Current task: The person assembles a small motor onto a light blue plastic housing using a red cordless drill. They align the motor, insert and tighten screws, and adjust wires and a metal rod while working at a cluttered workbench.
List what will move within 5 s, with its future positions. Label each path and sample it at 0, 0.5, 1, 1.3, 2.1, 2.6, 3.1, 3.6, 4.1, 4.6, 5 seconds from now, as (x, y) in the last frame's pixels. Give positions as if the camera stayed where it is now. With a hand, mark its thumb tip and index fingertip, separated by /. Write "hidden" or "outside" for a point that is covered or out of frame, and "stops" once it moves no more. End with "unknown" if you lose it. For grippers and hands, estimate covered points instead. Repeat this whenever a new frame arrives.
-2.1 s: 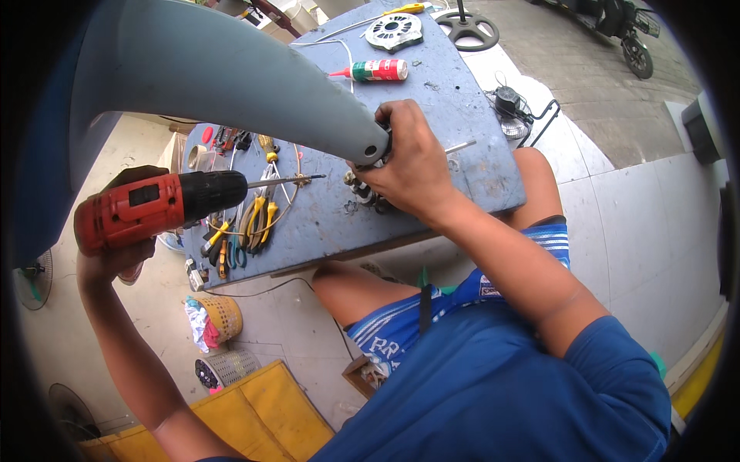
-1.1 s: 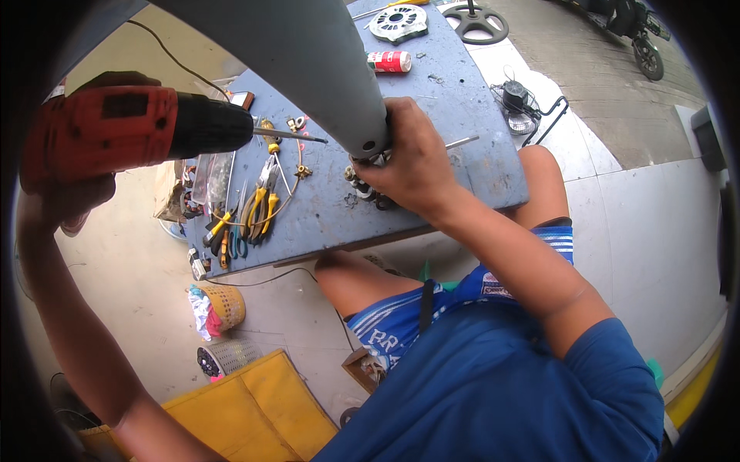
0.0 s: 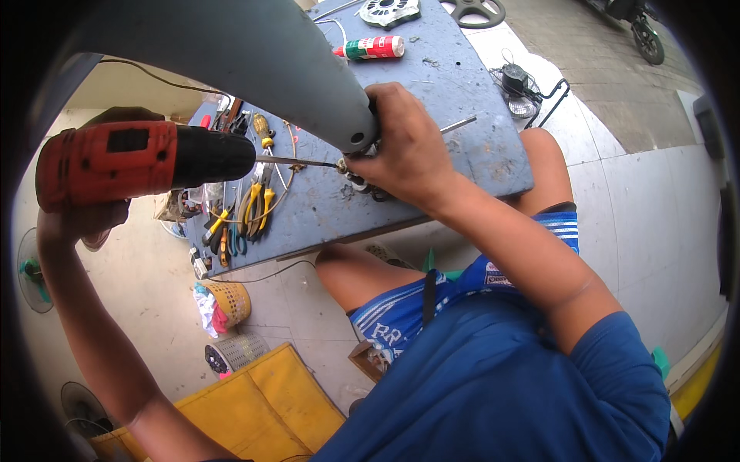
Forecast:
red cordless drill: (136, 159) (133, 169) (141, 220) (174, 294) (138, 139) (141, 135) (135, 149) (236, 347) (275, 346) (303, 337) (306, 337)
light blue fan stand with motor: (237, 52) (236, 49) (232, 45) (235, 45) (230, 59) (232, 67) (239, 59) (315, 38) (281, 30) (286, 57) (272, 70)
left hand: (112, 208)/(122, 141) (114, 204)/(132, 135) (147, 230)/(144, 157) (177, 293)/(170, 204) (110, 190)/(124, 151) (113, 185)/(124, 140) (112, 206)/(120, 154) (246, 374)/(238, 327) (280, 367)/(283, 324) (316, 354)/(290, 313) (323, 355)/(294, 314)
right hand: (357, 152)/(365, 100) (356, 149)/(365, 101) (356, 145)/(364, 99) (354, 144)/(363, 98) (357, 149)/(363, 103) (359, 151)/(365, 106) (356, 147)/(365, 98) (346, 128)/(354, 88) (358, 110)/(355, 75) (368, 119)/(359, 86) (308, 111)/(303, 61)

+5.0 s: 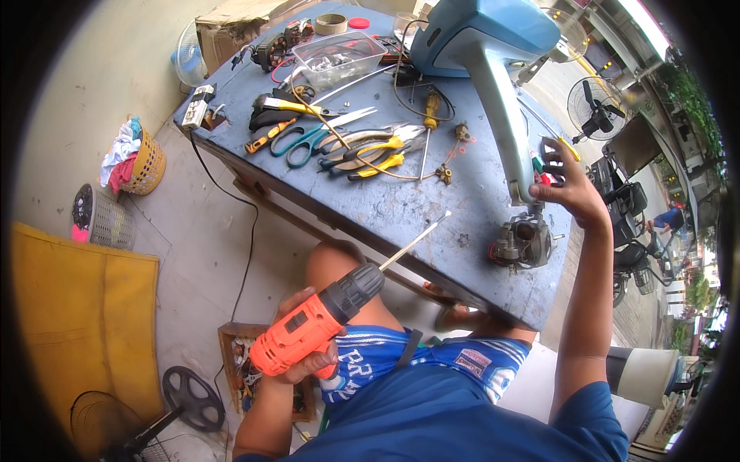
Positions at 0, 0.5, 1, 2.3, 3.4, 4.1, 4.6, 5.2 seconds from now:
red cordless drill: (310, 326) (293, 342) (277, 332) (323, 319) (356, 333) (352, 327) (360, 317) (368, 304)
long metal screw: hidden hidden hidden (514, 239) (511, 268) (513, 266) (501, 263) (491, 265)
left hand: (328, 361)/(304, 287) (307, 374)/(285, 306) (284, 360)/(261, 294) (314, 351)/(336, 311) (363, 363)/(354, 295) (352, 355)/(365, 321) (358, 346)/(373, 317) (369, 330)/(381, 316)
right hand: (525, 180)/(536, 142) (356, 105)/(351, 97) (362, 107)/(354, 101) (509, 247)/(498, 236) (505, 275)/(497, 269) (509, 271)/(499, 269) (525, 282)/(540, 270) (516, 275)/(529, 212)

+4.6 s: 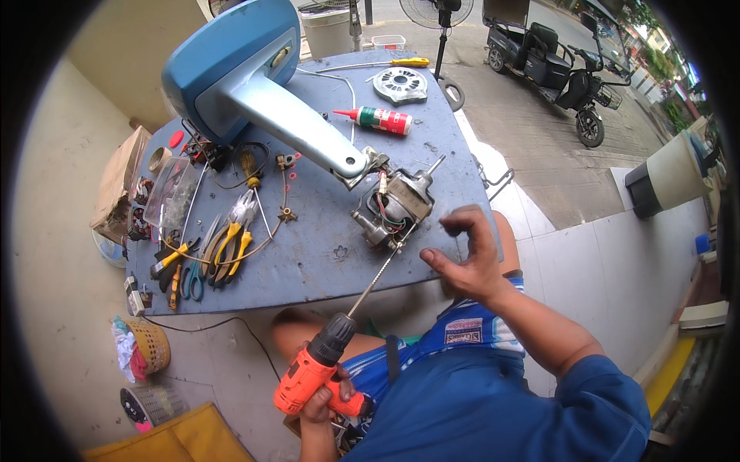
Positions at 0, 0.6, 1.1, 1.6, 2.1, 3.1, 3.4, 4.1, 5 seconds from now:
red cordless drill: (312, 370) (309, 357) (306, 354) (317, 346) (293, 387) (283, 421) (279, 423) (283, 431) (308, 397)
black cloth: (165, 263) (165, 263) (165, 263) (165, 263) (165, 263) (165, 263) (169, 270) hidden (487, 128)
long metal screw: (408, 232) (402, 240) (397, 246) hidden hidden hidden hidden hidden hidden
left hand: (321, 393)/(328, 360) (319, 378)/(333, 356) (316, 375)/(328, 351) (315, 366)/(337, 339) (292, 408)/(304, 367) (287, 443)/(290, 401) (284, 440)/(285, 402) (286, 447)/(290, 414) (305, 422)/(320, 378)
right hand: (423, 245)/(431, 219) (425, 235)/(376, 177) (424, 236)/(375, 178) (426, 237)/(377, 178) (418, 237)/(372, 174) (174, 240)/(173, 235) (174, 265)/(170, 254) (133, 66)/(129, 73) (476, 134)/(473, 129)

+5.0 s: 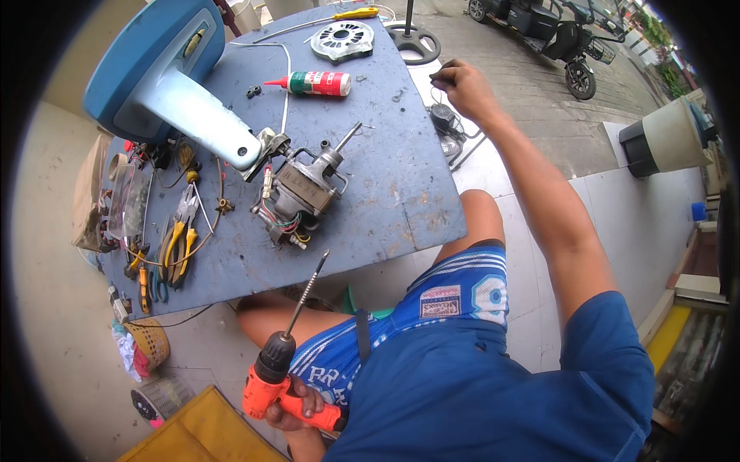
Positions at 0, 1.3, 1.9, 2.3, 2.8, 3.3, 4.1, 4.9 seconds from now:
red cordless drill: (272, 385) (259, 381) (251, 405) (250, 409) (250, 409) (245, 400) (261, 395) (276, 398)
black cloth: (445, 77) (334, 54) (262, 107) stops
long metal screw: hidden hidden hidden hidden hidden (225, 298) (353, 319) (359, 269)
left hand: (271, 409)/(282, 365) (268, 410)/(265, 359) (260, 426)/(251, 380) (259, 428)/(252, 388) (258, 428)/(255, 389) (251, 424)/(241, 377) (269, 422)/(255, 367) (260, 378)/(289, 371)
right hand: (433, 85)/(430, 80) (366, 49)/(344, 39) (160, 224)/(161, 213) (169, 243)/(169, 230) (160, 237)/(163, 225) (227, 301)/(225, 286) (363, 309)/(351, 308) (347, 298)/(347, 281)

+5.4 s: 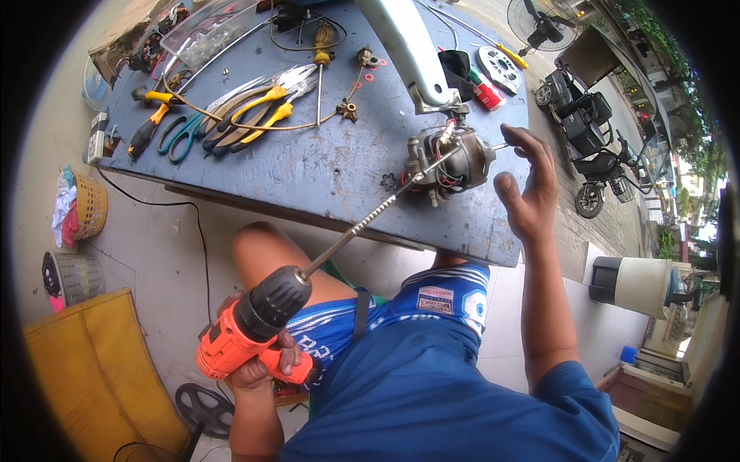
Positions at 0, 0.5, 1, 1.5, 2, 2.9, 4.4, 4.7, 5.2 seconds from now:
red cordless drill: (246, 327) (245, 331) (256, 320) (269, 270) (275, 261) (278, 259) (290, 236) (297, 246) (303, 274)
light blue fan stand with motor: (399, 35) (422, 58) (430, 40) (427, 15) (430, 17) (431, 15) (413, 20) (400, 26) (399, 34)
long metal screw: (439, 161) (402, 184) (377, 182) (365, 151) (360, 149) hidden hidden hidden hidden
left hand: (258, 374)/(239, 288) (241, 369)/(234, 299) (237, 343)/(251, 285) (273, 306)/(277, 253) (292, 299)/(280, 230) (293, 300)/(282, 233) (320, 266)/(307, 192) (321, 274)/(310, 201) (329, 293)/(310, 238)
right hand: (486, 179)/(501, 129) (492, 133)/(486, 107) (512, 122)/(498, 103) (527, 139)/(514, 128) (529, 141)/(513, 130) (532, 144)/(513, 129) (511, 143)/(509, 145) (508, 145)/(511, 148) (499, 144)/(493, 131)

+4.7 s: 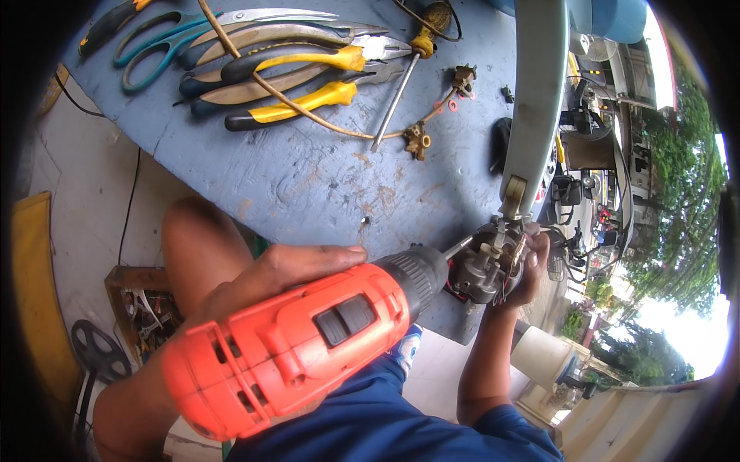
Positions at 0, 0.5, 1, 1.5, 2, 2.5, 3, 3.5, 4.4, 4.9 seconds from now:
red cordless drill: (306, 337) (299, 330) (288, 341) (275, 356) (220, 354) (324, 200) (67, 115) hidden hidden hidden
light blue fan stand with motor: (539, 87) (539, 101) (542, 123) (546, 149) (541, 112) (514, 53) (510, 48) (588, 49) (698, 213) (706, 340)
left hand: (331, 377)/(347, 284) (323, 383)/(296, 281) (298, 387)/(261, 303) (270, 381)/(256, 315) (248, 357)/(245, 306) (262, 179)/(357, 157) unknown
right hand: (533, 255)/(527, 249) (534, 260)/(523, 227) (531, 257)/(520, 218) (523, 264)/(525, 221) (531, 251)/(522, 209) (480, 285)/(517, 209) (452, 261)/(499, 216) (551, 301)/(614, 226) unknown

